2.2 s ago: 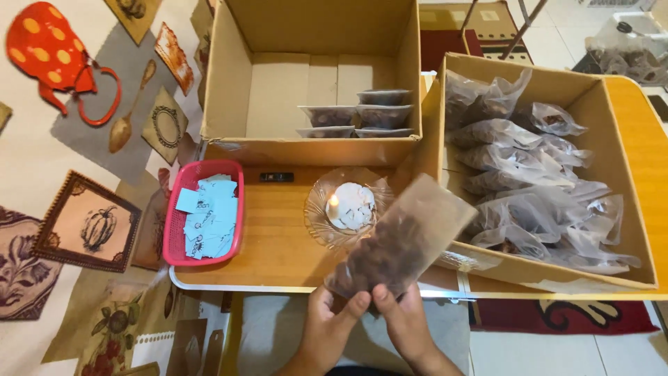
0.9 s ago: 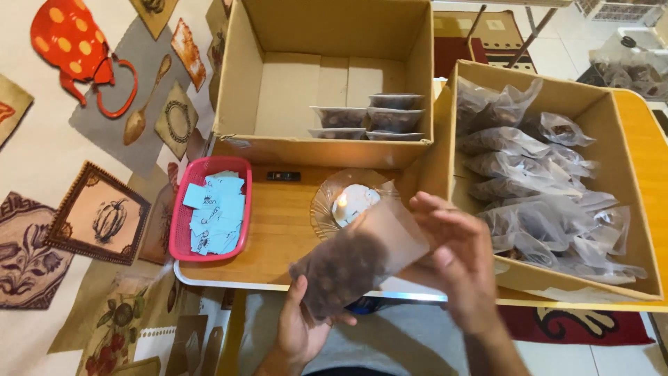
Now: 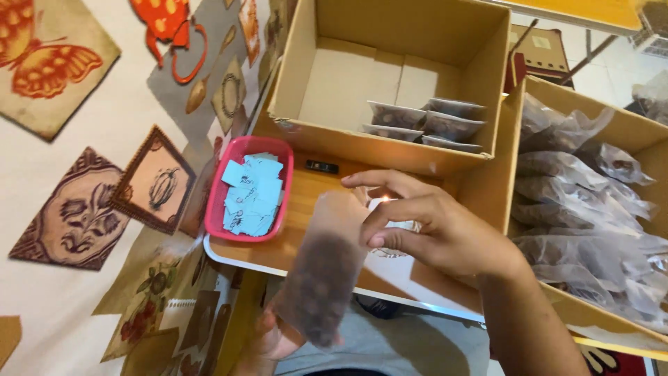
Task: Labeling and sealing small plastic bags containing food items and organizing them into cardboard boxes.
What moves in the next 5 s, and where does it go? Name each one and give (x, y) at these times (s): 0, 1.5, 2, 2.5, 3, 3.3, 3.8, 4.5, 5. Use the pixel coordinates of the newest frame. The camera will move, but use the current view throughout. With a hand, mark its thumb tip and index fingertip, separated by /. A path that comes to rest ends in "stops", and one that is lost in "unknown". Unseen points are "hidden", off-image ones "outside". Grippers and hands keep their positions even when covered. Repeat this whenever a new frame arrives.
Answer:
translucent plastic bag of brown food: (325, 268) (271, 268) (313, 275) (384, 288) (411, 289) (416, 291) (408, 281) (401, 284) (402, 288)
light blue paper label: (234, 173) (231, 178) (315, 205) (431, 249) (434, 298) (437, 304) (419, 297) (405, 303) (405, 310)
left hand: (272, 317)/(311, 280) (280, 303)/(272, 268) (317, 313)/(308, 268) (379, 336)/(370, 280) (410, 331)/(404, 288) (416, 333)/(411, 289) (408, 327)/(402, 280) (402, 329)/(396, 273) (396, 326)/(397, 276)
right hand: (370, 240)/(363, 246) (232, 175)/(239, 172) (334, 212)/(328, 197) (451, 250)/(440, 242) (451, 285)/(450, 301) (460, 286)/(460, 313) (430, 295)/(444, 295) (421, 297)/(420, 294) (415, 309)/(414, 304)

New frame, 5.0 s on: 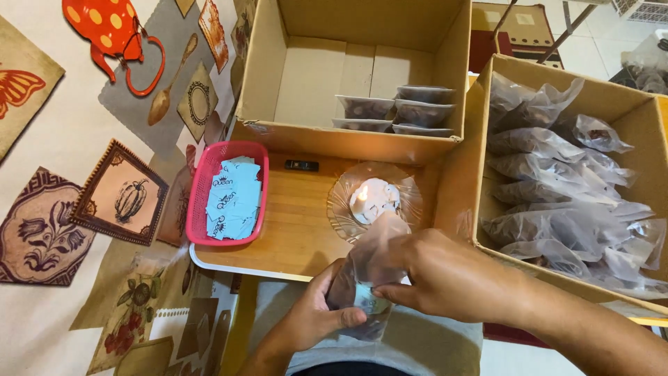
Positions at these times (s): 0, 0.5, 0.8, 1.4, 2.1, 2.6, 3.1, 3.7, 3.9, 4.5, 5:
translucent plastic bag of brown food: (368, 277) (366, 275) (366, 277) (359, 307) (375, 304) (373, 286) (376, 288) (374, 288) (365, 294) (371, 306) (369, 315)
light blue paper label: (371, 298) (364, 297) (364, 303) (327, 323) (354, 332) (370, 313) (373, 313) (368, 307) (364, 319) (377, 336) (374, 330)
left hand: (363, 314)/(368, 265) (362, 308)/(366, 263) (363, 308)/(367, 263) (325, 333)/(362, 308) (358, 341)/(368, 305) (371, 309)/(375, 269) (358, 271)/(359, 277) (335, 273)/(339, 264) (330, 297)/(352, 252) (386, 307)/(381, 296) (383, 295)/(377, 300)
right hand: (379, 295)/(378, 291) (378, 290)/(375, 290) (369, 290)/(372, 286) (416, 311)/(407, 307) (409, 228)/(393, 208) (405, 259)/(392, 258) (412, 266)/(409, 265) (416, 272)/(413, 268) (409, 269)/(404, 262) (358, 301)/(375, 241) (358, 275)/(389, 279)

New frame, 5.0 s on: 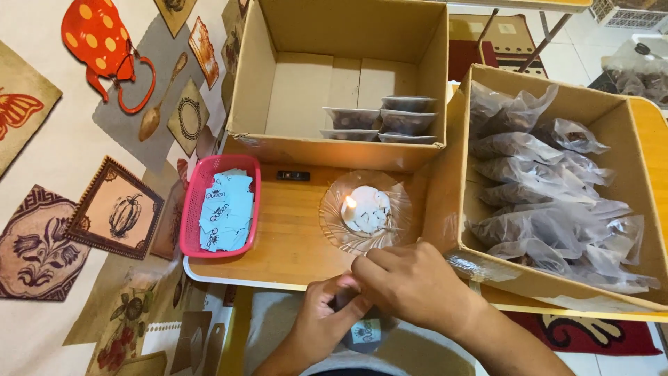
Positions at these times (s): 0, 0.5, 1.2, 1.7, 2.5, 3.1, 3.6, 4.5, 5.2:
translucent plastic bag of brown food: (360, 316) (365, 321) (366, 323) (370, 321) (367, 301) (370, 298) (373, 309) (371, 291) (370, 276)
left hand: (373, 297)/(368, 302) (390, 305)/(386, 300) (396, 305)/(375, 305) (370, 290)/(372, 300) (343, 283)/(350, 275) (334, 277)/(338, 266) (335, 286)/(341, 291) (337, 288)/(339, 286) (328, 281)/(334, 275)
right hand: (348, 277)/(378, 281) (347, 276)/(381, 275) (346, 280)/(379, 279) (350, 272)/(385, 273) (403, 275)/(400, 271) (412, 275)/(413, 267) (420, 282)/(420, 282) (411, 280)/(410, 277) (407, 264)/(407, 256)

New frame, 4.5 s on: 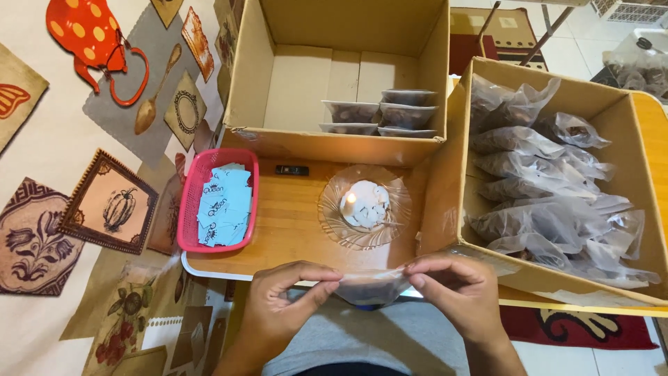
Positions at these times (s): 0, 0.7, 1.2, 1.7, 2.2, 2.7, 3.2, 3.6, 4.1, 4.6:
translucent plastic bag of brown food: (371, 287) (370, 272) (364, 278) (364, 280) (362, 278) (364, 274) (368, 274) (369, 279) (369, 287) (368, 285)
left hand: (336, 284)/(339, 282) (327, 276)/(334, 271) (326, 271)/(331, 275) (357, 271)/(359, 271) (356, 268)/(357, 264) (331, 264)/(332, 264) (335, 267)/(336, 261) (331, 268)/(335, 262) (331, 273)/(337, 274) (324, 280)/(338, 284)
right hand: (411, 276)/(410, 272) (408, 260)/(407, 252) (409, 263)/(405, 262) (368, 272)/(366, 265) (371, 272)/(371, 265) (404, 262)/(401, 262) (413, 258)/(411, 252) (413, 259)/(410, 255) (418, 269)/(416, 270) (418, 270)/(411, 277)

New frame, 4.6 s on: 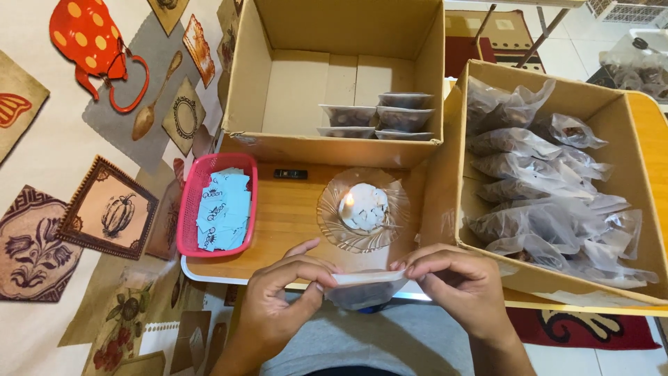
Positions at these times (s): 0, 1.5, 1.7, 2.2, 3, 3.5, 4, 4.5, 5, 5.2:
translucent plastic bag of brown food: (365, 288) (364, 274) (362, 277) (353, 283) (352, 279) (363, 286) (364, 287) (364, 285) stops
left hand: (321, 283)/(334, 287) (330, 269)/(336, 269) (337, 268)/(339, 269) (347, 274)/(345, 274) (325, 267)/(328, 267) (330, 275)/(334, 267) (326, 282)/(333, 289) (326, 284)/(334, 289) (337, 293)/(341, 279) (331, 281)/(336, 274)
right hand: (415, 273)/(408, 280) (408, 264)/(404, 246) (381, 277)/(384, 246) (353, 278)/(358, 270) (384, 269)/(384, 260) (405, 268)/(405, 259) (410, 271)/(404, 274) (411, 272)/(406, 276) (406, 270)/(401, 270) (416, 269)/(398, 272)

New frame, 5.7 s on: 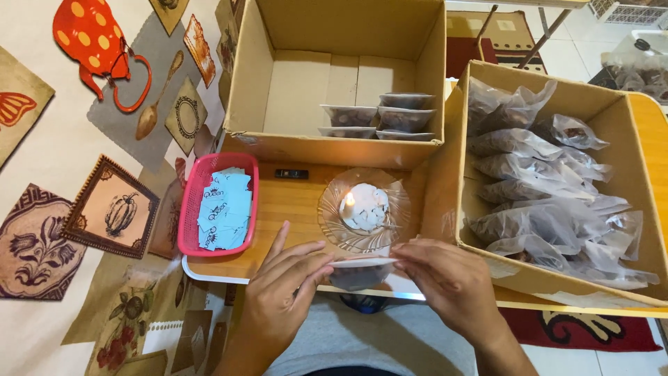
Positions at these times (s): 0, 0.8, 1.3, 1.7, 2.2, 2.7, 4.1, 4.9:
translucent plastic bag of brown food: (362, 274) (366, 285) (360, 288) stops
left hand: (330, 272)/(333, 256) (347, 276)/(345, 276) (365, 282)/(363, 274) (361, 280)/(360, 280) (357, 278)/(355, 281) (352, 275)/(352, 275) (358, 277)/(356, 274) (357, 277)/(357, 278)
right hand: (395, 268)/(395, 252) (391, 281)/(392, 257) (370, 283)/(369, 273) (369, 282)/(369, 276) (368, 280)/(367, 275) stops

